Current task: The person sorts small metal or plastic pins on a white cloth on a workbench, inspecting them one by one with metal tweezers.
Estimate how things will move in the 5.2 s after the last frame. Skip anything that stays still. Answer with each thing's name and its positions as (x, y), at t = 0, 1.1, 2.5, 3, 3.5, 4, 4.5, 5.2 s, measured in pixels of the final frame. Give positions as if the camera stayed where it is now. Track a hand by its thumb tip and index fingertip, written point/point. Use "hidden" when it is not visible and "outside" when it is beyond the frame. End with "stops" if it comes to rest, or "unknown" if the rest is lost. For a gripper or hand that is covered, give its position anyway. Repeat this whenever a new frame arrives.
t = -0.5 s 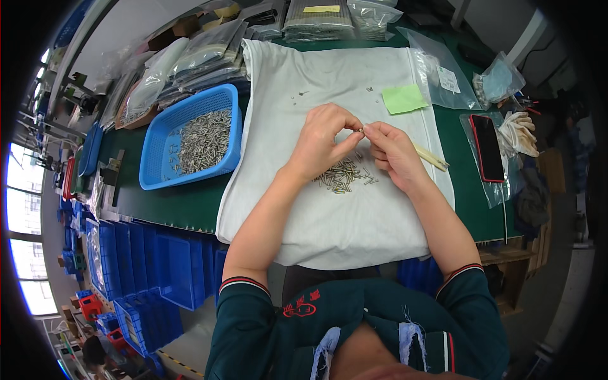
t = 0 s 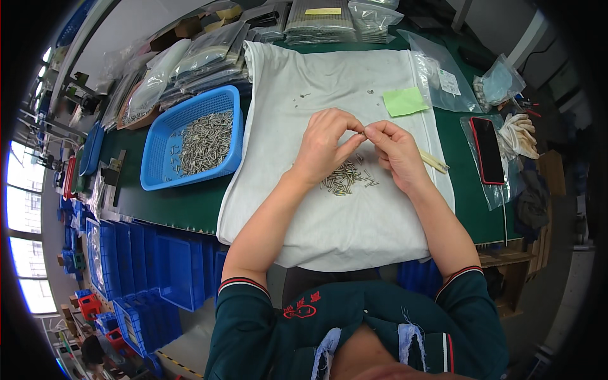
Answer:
handful of small metal pins: hidden hidden (399, 142) (398, 151) (390, 148) (386, 156) (395, 136) hidden
left hand: (360, 138)/(357, 130) (361, 142)/(363, 101) (357, 147)/(353, 137) (357, 162)/(357, 157) (359, 146)/(357, 140) (357, 140)/(355, 133) (339, 143)/(337, 136) (352, 161)/(351, 157)
right hand: (369, 130)/(366, 135) (373, 128)/(366, 133) (396, 115)/(392, 121) (390, 114)/(385, 125) (378, 122)/(373, 131) (371, 130)/(365, 138) (396, 116)/(391, 121) (392, 115)/(385, 122)

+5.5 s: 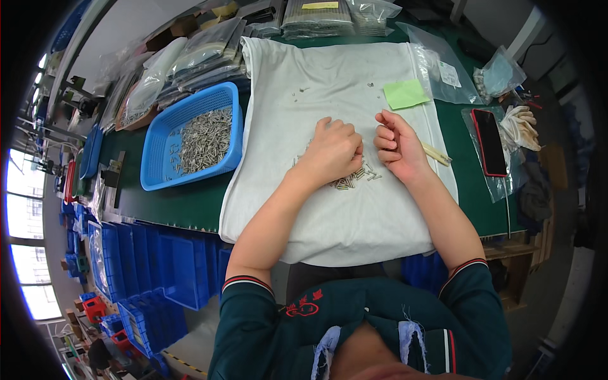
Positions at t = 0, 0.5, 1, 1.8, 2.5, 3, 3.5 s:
left hand: (355, 154)/(353, 152) (353, 133)/(354, 127) (359, 129)/(357, 124) (360, 126)/(359, 120) (358, 128)/(358, 118) (359, 121)/(361, 110) (359, 108)/(360, 95)
right hand: (386, 112)/(378, 119) (369, 119)/(364, 130) (376, 117)/(365, 127) (375, 118)/(364, 126) (368, 116)/(364, 126) (353, 69)/(348, 78) (193, 92)/(197, 105)

